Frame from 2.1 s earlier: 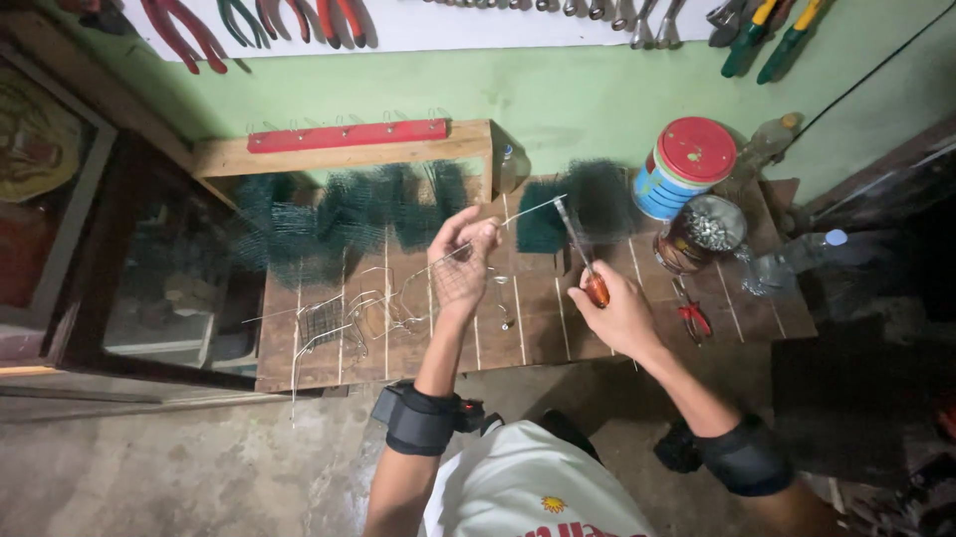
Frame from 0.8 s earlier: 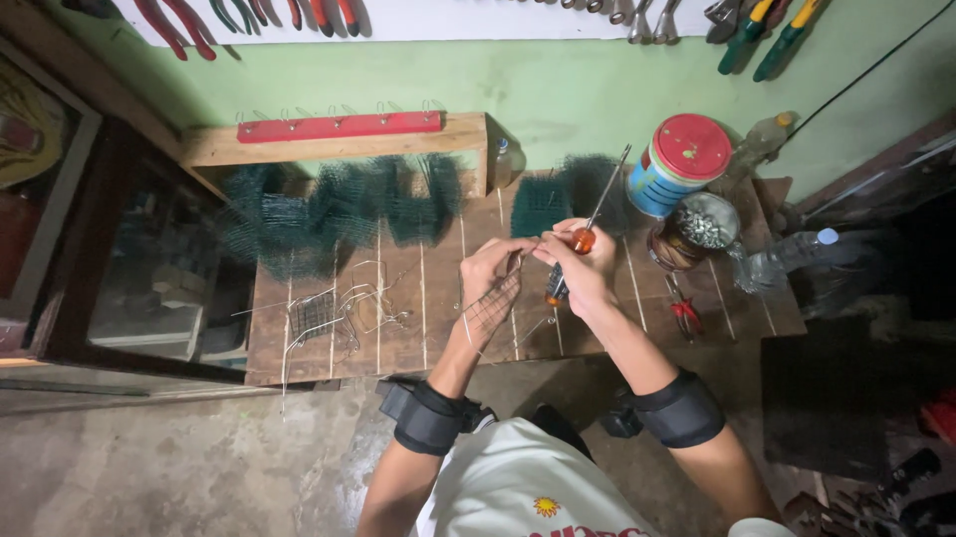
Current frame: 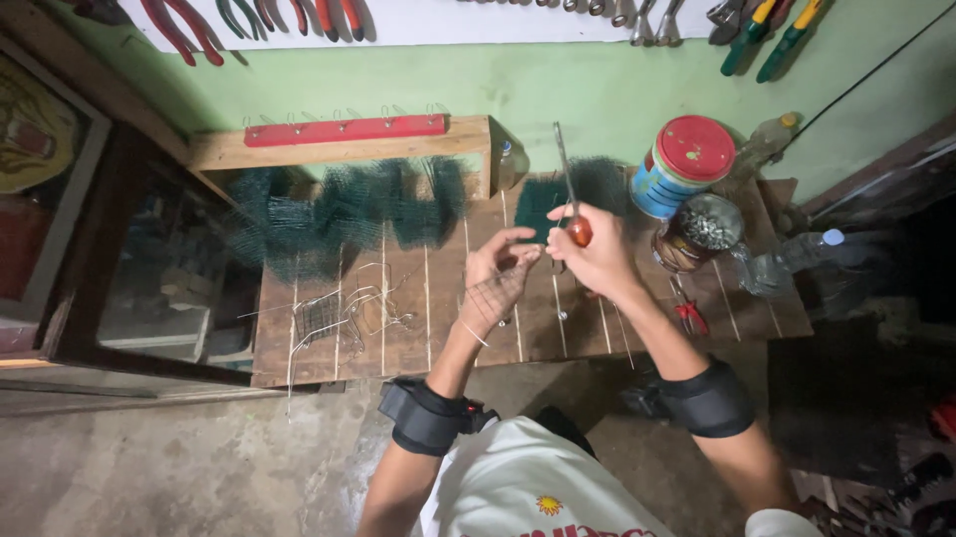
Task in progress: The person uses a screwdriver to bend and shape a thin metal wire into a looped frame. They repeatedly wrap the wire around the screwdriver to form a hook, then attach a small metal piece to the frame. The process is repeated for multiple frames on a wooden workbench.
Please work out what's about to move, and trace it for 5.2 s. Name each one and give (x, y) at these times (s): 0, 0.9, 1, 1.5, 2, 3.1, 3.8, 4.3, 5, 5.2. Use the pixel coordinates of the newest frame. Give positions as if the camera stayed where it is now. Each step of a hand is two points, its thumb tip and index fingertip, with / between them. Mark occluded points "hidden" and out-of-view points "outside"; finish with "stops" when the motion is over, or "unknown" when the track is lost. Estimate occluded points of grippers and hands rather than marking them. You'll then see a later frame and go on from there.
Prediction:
screwdriver with orange and black handle: (577, 218) (590, 224) (589, 226) (634, 225) (645, 230) (707, 245) (629, 291) stops
bent wire frame with mesh: (500, 289) (485, 257) (487, 258) (561, 262) (573, 271) (651, 249) (621, 243) (614, 244) (594, 243) (593, 240)
left hand: (535, 254)/(531, 233) (526, 251)/(530, 237) (525, 252)/(527, 235) (556, 265)/(553, 228) (570, 260)/(569, 231) (631, 230)/(636, 221) (596, 229)/(592, 218) (594, 228)/(589, 215) (575, 233)/(560, 221) (580, 236)/(564, 225)
right hand: (557, 231)/(552, 216) (562, 241)/(560, 231) (564, 241)/(560, 230) (590, 229)/(599, 221) (607, 231)/(616, 225) (693, 242)/(684, 238) (620, 303)/(625, 294) (619, 295)/(627, 290) (663, 220)/(659, 214) (648, 228)/(642, 218)

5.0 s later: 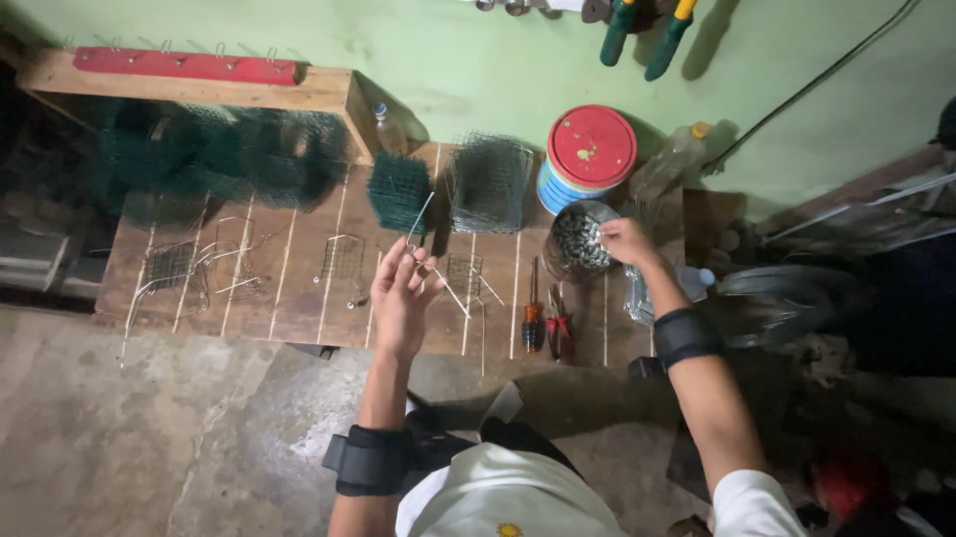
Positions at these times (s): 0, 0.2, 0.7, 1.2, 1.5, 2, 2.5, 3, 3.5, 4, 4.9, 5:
bent wire frame with mesh: (436, 272) (438, 268) (441, 268) (438, 268) (435, 275) (428, 277) (407, 290) (420, 273) (418, 220) (403, 250) (393, 269) (391, 270)
small silver metal bead: hidden hidden hidden hidden hidden hidden hidden (570, 230) (576, 182) (506, 204) (428, 204) (423, 207)
left hand: (407, 260)/(405, 241) (415, 264)/(413, 245) (420, 261)/(417, 247) (419, 267)/(416, 252) (413, 272)/(411, 258) (406, 276)/(401, 260) (382, 289)/(376, 274) (394, 269)/(389, 253) (384, 206)/(384, 183) (364, 226)/(376, 200) (356, 240)/(374, 214) (357, 242)/(373, 217)
right hand: (596, 236)/(595, 228) (583, 241)/(581, 229) (590, 247)/(576, 227) (569, 231)/(577, 232) (574, 230)/(576, 229) (567, 242)/(566, 230) (568, 233)/(570, 221) (567, 238)/(567, 231) (571, 196)/(577, 178) (505, 220)/(516, 202) (428, 220)/(439, 206) (424, 220)/(435, 206)

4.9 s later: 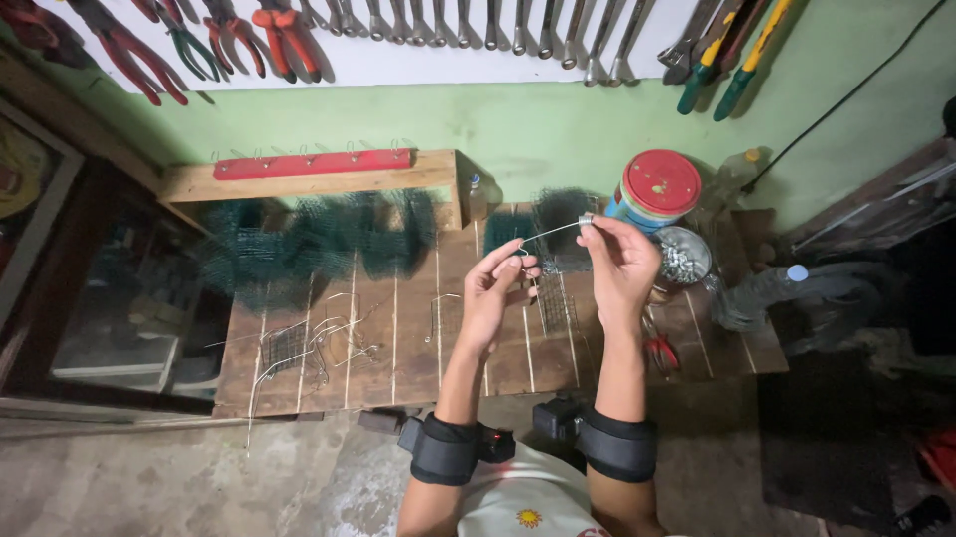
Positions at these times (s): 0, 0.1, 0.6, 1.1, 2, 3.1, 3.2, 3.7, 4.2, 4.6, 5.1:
bent wire frame with mesh: (547, 283) (544, 284) (548, 288) (555, 296) (561, 302) stops
small silver metal bead: (586, 219) (584, 222) (582, 229) (530, 248) (502, 262) stops
left hand: (515, 262)/(521, 240) (514, 263)/(519, 243) (519, 266)/(525, 247) (521, 267)/(525, 240) (494, 266)/(504, 239) (501, 285)/(496, 240) (500, 279)/(493, 236) (493, 263)/(505, 242) (498, 263)/(508, 247) (495, 262)/(505, 250) (491, 259)/(509, 250)
right hand: (588, 232)/(594, 219) (587, 232)/(593, 219) (585, 237)/(599, 222) (565, 252)/(576, 222) (562, 297)/(564, 258) stops

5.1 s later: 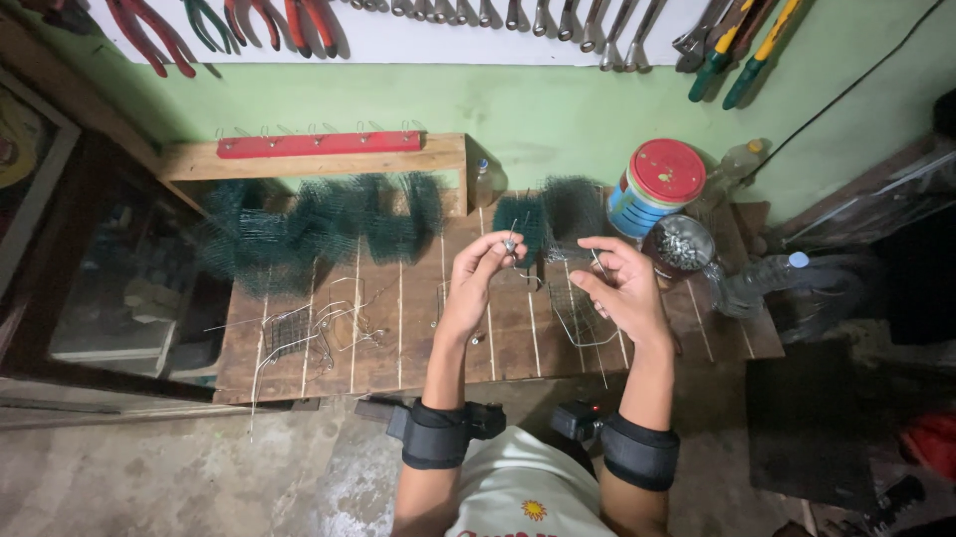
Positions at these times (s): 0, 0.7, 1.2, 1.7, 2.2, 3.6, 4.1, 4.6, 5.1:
screwdriver with orange and black handle: hidden hidden hidden hidden (633, 316) (633, 316) (625, 307) (680, 252) (666, 249)
bent wire frame with mesh: (571, 289) (572, 286) (570, 281) (562, 287) (553, 310) (498, 397) (560, 343) (631, 292) (604, 310)
left hand: (501, 245)/(519, 237) (512, 249)/(514, 224) (511, 247)/(516, 226) (483, 228)/(500, 204) (483, 240)/(493, 208) (439, 228)/(455, 252) (476, 226)/(491, 218) (522, 223)/(535, 229) (553, 212)/(555, 187)
right hand: (573, 279)/(580, 245) (573, 278)/(588, 233) (596, 252)/(601, 242) (586, 254)/(591, 230) (566, 270)/(565, 250) (594, 331)/(605, 324) (603, 328)/(609, 324) (691, 281)/(657, 270) (625, 309)/(629, 281)

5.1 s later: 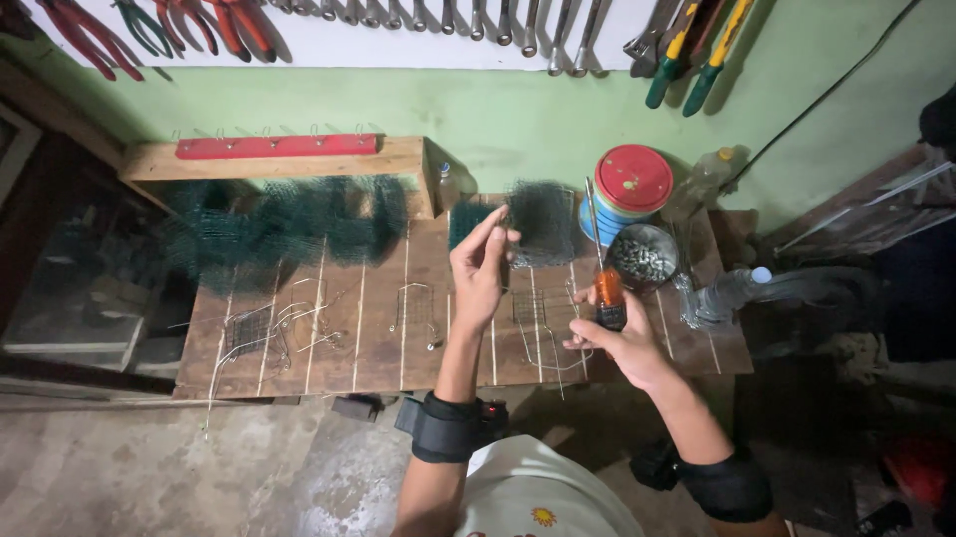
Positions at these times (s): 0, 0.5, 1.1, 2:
screwdriver with orange and black handle: (603, 272) (580, 293) stops
bent wire frame with mesh: (559, 328) (536, 348) (523, 349) (520, 356)
left hand: (501, 231)/(505, 206) (500, 237)/(508, 215) (493, 248)/(502, 235) (503, 252)/(509, 250)
right hand: (578, 328)/(585, 299) (559, 350)/(569, 325) (602, 325)/(591, 290) (605, 312)/(586, 276)

